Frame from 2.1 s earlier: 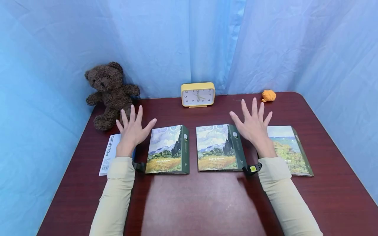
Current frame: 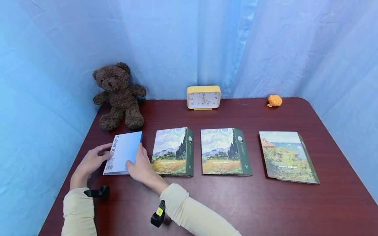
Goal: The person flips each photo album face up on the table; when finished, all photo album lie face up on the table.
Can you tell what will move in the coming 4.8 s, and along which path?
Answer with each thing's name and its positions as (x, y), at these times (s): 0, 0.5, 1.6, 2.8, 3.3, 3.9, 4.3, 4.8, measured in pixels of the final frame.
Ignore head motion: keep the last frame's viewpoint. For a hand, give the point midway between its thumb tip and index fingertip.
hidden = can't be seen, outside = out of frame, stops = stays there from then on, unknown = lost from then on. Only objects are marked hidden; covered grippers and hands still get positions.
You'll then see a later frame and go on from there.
blue Polaroid photo album: (123, 153) (123, 152) (118, 149) (112, 155) stops
left hand: (118, 147) (118, 147) (118, 138) (106, 145) (105, 147) (106, 149) (116, 133) (154, 141)
right hand: (138, 150) (136, 149) (130, 141) (124, 161) (125, 163) (125, 158) (147, 137) (184, 139)

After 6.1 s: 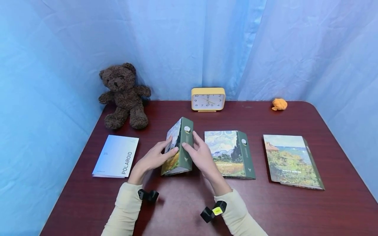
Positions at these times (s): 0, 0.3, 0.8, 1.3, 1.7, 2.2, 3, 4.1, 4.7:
cypress wheat field photo album: (178, 147) (178, 147) (168, 147) (160, 148) (155, 149) (157, 151) (156, 155) stops
left hand: (178, 142) (177, 135) (168, 134) (161, 134) (154, 136) (149, 141) (145, 145) (181, 144) (205, 152)
right hand: (191, 136) (189, 134) (179, 134) (169, 141) (165, 146) (164, 149) (163, 152) (223, 139) (241, 148)

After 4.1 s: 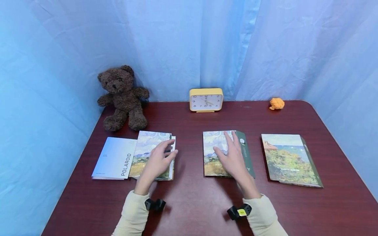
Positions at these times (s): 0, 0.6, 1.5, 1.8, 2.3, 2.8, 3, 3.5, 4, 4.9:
cypress wheat field photo album: (227, 154) (227, 154) (227, 151) (228, 150) (227, 149) (214, 148) (207, 148) (200, 149) (202, 152) (198, 155)
left hand: (180, 145) (204, 152) (213, 160) (223, 154) (224, 144) (215, 137) (210, 138) (197, 140) (194, 145) (186, 148)
right hand: (222, 139) (239, 147) (242, 142) (242, 141) (240, 140) (223, 138) (217, 140) (209, 147) (210, 150) (207, 154)

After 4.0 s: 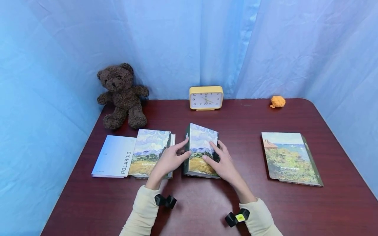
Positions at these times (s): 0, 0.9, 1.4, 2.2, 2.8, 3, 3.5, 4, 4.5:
left hand: (193, 144) (186, 147) (183, 143) (235, 148) (257, 152) (263, 153) (272, 159) stops
right hand: (210, 148) (206, 153) (210, 152) (278, 148) (310, 154) (311, 155) (310, 157) (311, 154) (309, 150)

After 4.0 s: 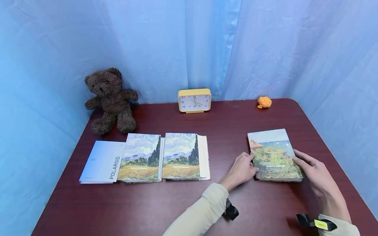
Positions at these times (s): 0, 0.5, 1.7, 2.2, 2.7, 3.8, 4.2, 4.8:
coastal cottage photo album: (275, 155) (273, 153) (264, 148) (258, 147) (247, 148) (235, 151) (237, 152) (237, 154)
left hand: (259, 159) (259, 158) (260, 147) (253, 140) (248, 141) (229, 144) (228, 146) (226, 149)
right hand: (295, 152) (292, 148) (279, 141) (268, 139) (256, 142) (242, 148) stops

